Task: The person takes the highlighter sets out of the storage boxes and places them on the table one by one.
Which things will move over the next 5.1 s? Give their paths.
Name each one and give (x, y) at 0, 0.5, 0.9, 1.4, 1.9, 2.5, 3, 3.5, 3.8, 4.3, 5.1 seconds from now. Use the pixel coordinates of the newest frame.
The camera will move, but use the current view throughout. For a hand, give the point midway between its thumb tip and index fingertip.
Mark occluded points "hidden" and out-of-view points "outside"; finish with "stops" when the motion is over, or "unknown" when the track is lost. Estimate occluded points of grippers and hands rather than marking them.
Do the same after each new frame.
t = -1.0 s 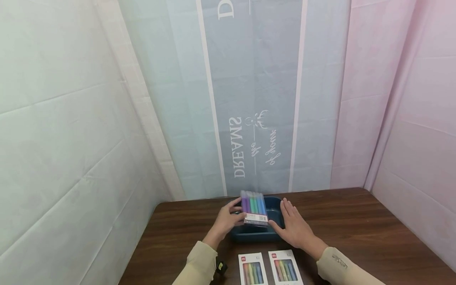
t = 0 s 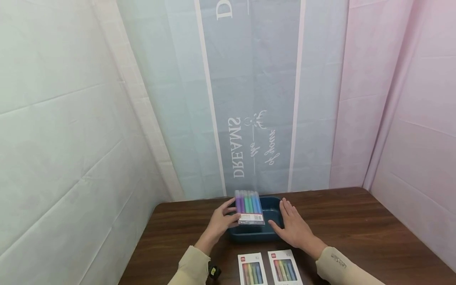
clear plastic pack of colored highlighters: (249, 207) (247, 208) (245, 209) (243, 211) (240, 213) (237, 215) (235, 218) (233, 220) (232, 222) (229, 224) (225, 229)
left hand: (241, 209) (238, 209) (236, 211) (233, 212) (230, 214) (227, 216) (224, 218) (222, 221) (221, 223) (218, 226) (214, 231)

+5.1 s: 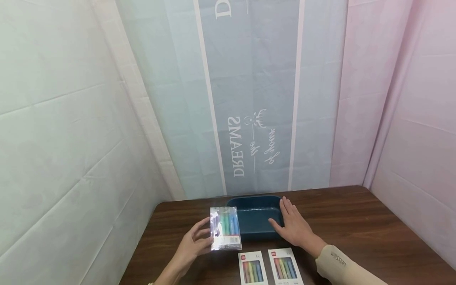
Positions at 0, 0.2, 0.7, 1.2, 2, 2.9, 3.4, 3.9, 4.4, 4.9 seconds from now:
clear plastic pack of colored highlighters: (225, 228) (224, 229) (221, 234) (220, 240) (218, 247) (217, 258) (218, 262) (219, 262) (219, 264) (220, 268)
left hand: (214, 230) (213, 231) (210, 236) (209, 242) (207, 250) (204, 259) (206, 263) (208, 264) (209, 267) (209, 271)

